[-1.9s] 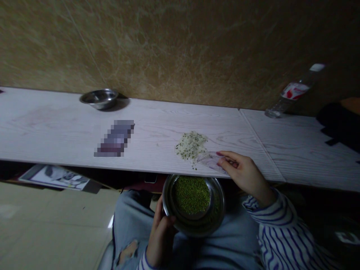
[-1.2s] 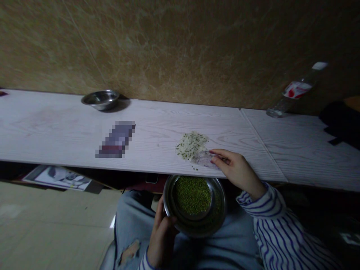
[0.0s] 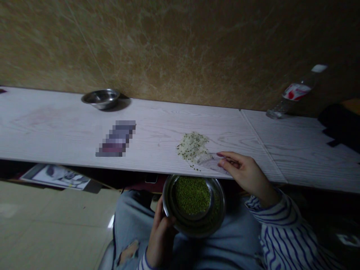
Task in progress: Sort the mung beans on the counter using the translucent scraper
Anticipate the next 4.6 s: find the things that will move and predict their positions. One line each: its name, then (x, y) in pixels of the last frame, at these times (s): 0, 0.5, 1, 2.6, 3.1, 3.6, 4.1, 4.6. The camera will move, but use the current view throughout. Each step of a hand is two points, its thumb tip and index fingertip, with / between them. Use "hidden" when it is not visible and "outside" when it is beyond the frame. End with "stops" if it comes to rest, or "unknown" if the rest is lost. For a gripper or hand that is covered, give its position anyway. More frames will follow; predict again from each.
translucent plastic scraper: (212, 161) (210, 165) (205, 163) (220, 152) (232, 141) (233, 141) (222, 146) (195, 162)
steel bowl of mung beans: (193, 203) (195, 204) (194, 203) (193, 203) (187, 201) (185, 199) (184, 197) (181, 194)
left hand: (173, 213)/(168, 190) (174, 212)/(170, 190) (172, 212)/(168, 189) (174, 205)/(168, 187) (163, 201)/(164, 187) unknown
right hand: (219, 161)/(214, 155) (219, 165)/(213, 159) (212, 162)/(207, 156) (231, 155)/(227, 150) (240, 146)/(236, 144) (239, 146)/(237, 144) (230, 147)/(229, 144) (205, 162)/(198, 158)

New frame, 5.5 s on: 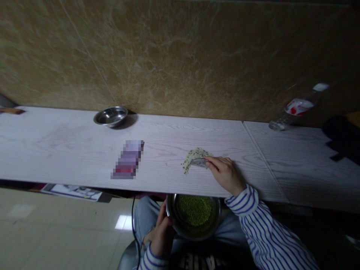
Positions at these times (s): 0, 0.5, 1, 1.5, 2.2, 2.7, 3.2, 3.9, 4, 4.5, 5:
translucent plastic scraper: (201, 162) (209, 155) (202, 158) (200, 168) (201, 170) (216, 173) (215, 179) (215, 185) (215, 186) (213, 182) (216, 175)
right hand: (208, 162)/(202, 159) (215, 156)/(210, 152) (209, 158)/(204, 156) (208, 168)/(203, 166) (211, 171)/(205, 169) (225, 175)/(220, 172) (226, 181)/(220, 177) (227, 187)/(220, 184) (226, 187)/(220, 184) (224, 185)/(218, 181) (225, 178)/(219, 173)

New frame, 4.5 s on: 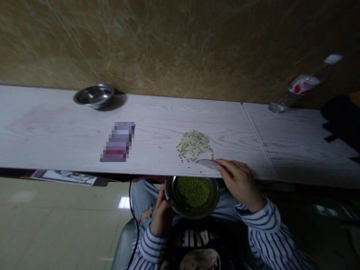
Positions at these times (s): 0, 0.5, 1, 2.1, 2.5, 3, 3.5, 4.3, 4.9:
translucent plastic scraper: (209, 164) (212, 157) (210, 162) (208, 157) (207, 160) (206, 165) stops
right hand: (219, 166)/(214, 162) (221, 159)/(215, 155) (221, 164)/(215, 160) (218, 159)/(212, 155) (218, 162)/(212, 158) stops

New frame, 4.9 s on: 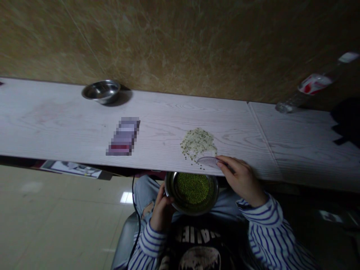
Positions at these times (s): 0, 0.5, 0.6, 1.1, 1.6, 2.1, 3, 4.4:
translucent plastic scraper: (209, 161) (207, 165) (207, 164) (209, 160) (208, 159) (206, 161) (204, 160) (206, 154)
right hand: (220, 162)/(215, 158) (218, 164)/(212, 161) (218, 164)/(212, 160) (220, 161)/(214, 156) (220, 161)/(213, 156) (216, 162)/(209, 158) (215, 160)/(209, 156) (216, 155)/(210, 150)

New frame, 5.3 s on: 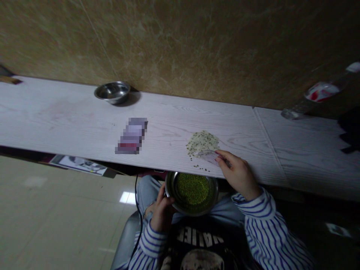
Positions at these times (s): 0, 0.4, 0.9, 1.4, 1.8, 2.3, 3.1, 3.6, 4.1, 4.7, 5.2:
translucent plastic scraper: (209, 157) (208, 160) (209, 159) (205, 158) (203, 159) (201, 155) (195, 157) (202, 160) (211, 162) (193, 169) (212, 167)
steel bowl of mung beans: (192, 192) (193, 192) (192, 192) (190, 191) (188, 190) (187, 189) (186, 189) (187, 189) (193, 191) (187, 191) (179, 193)
left hand: (172, 198)/(170, 180) (173, 198)/(171, 181) (173, 198)/(170, 181) (171, 197)/(169, 180) (169, 197)/(166, 179) (168, 197)/(164, 179) (167, 197)/(163, 178) (169, 195)/(166, 179) (174, 196)/(171, 178) (169, 200)/(166, 182) (164, 207)/(160, 190)
right hand: (219, 158)/(213, 153) (219, 161)/(212, 156) (219, 160)/(213, 154) (215, 159)/(208, 154) (212, 159)/(206, 154) (210, 155)/(205, 150) (204, 155)/(197, 153) (211, 159)/(205, 156) (218, 167)/(216, 160) (203, 171)/(198, 165) (222, 172)/(220, 163)

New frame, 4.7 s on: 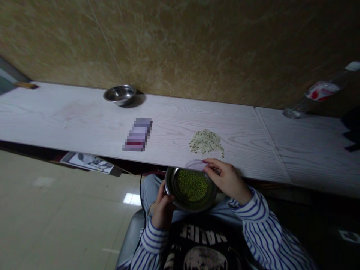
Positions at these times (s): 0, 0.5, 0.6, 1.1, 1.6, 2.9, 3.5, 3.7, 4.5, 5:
translucent plastic scraper: (196, 166) (215, 164) (220, 166) (236, 174) (239, 152) (214, 134) (214, 135) (222, 130) (219, 134) (213, 137)
steel bowl of mung beans: (191, 187) (183, 189) (185, 191) (190, 196) (188, 192) (193, 186) (193, 186) (193, 185) (194, 185) (198, 185)
left hand: (173, 195)/(170, 178) (169, 202)/(164, 186) (169, 204)/(165, 188) (172, 202)/(169, 187) (170, 196)/(168, 181) (175, 185)/(173, 172) (175, 183)/(172, 171) (176, 183)/(173, 170) (177, 183)/(172, 171) (180, 184)/(176, 170)
right hand: (206, 167)/(201, 162) (224, 168)/(222, 160) (229, 169)/(227, 162) (244, 181)/(243, 172) (247, 160)/(245, 152) (219, 137)/(216, 131) (221, 136)/(218, 132) (228, 132)/(225, 128) (223, 134)/(219, 130) (218, 138)/(213, 134)

